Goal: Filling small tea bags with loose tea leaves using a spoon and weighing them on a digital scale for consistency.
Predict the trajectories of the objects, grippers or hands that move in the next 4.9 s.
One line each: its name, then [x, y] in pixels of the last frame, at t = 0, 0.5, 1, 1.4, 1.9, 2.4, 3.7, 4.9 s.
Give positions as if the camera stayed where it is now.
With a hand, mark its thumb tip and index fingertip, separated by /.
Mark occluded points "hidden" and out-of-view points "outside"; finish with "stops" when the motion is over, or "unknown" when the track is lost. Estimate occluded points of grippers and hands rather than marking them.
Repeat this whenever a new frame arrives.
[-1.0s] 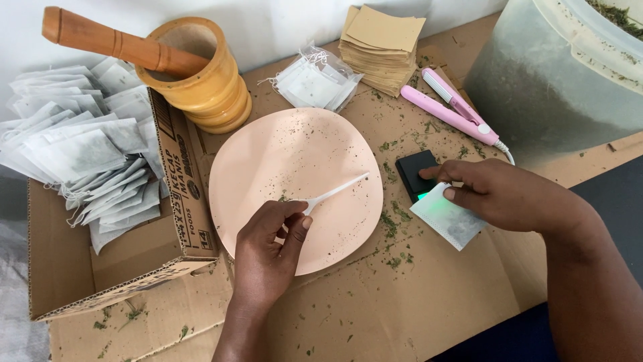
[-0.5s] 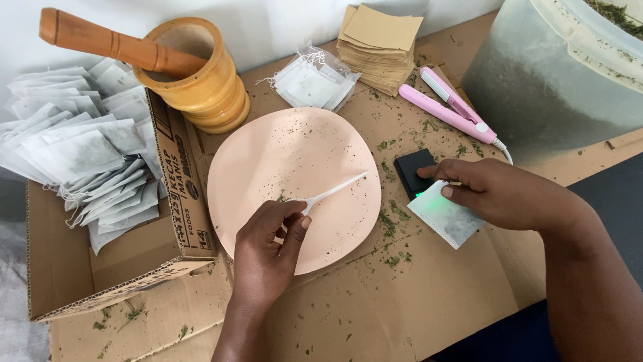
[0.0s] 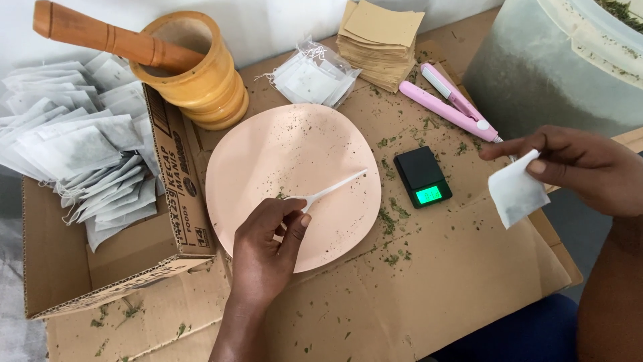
white filled tea bag: [517, 191] [491, 219] [480, 220] [474, 214] [426, 155] [419, 155] stops
right hand: [530, 163]/[505, 162] [492, 198]/[470, 210] [479, 198]/[456, 208] [476, 192]/[450, 191] [441, 138]/[439, 141] [435, 138]/[428, 129] [448, 130]/[443, 114] [448, 130]/[443, 115]

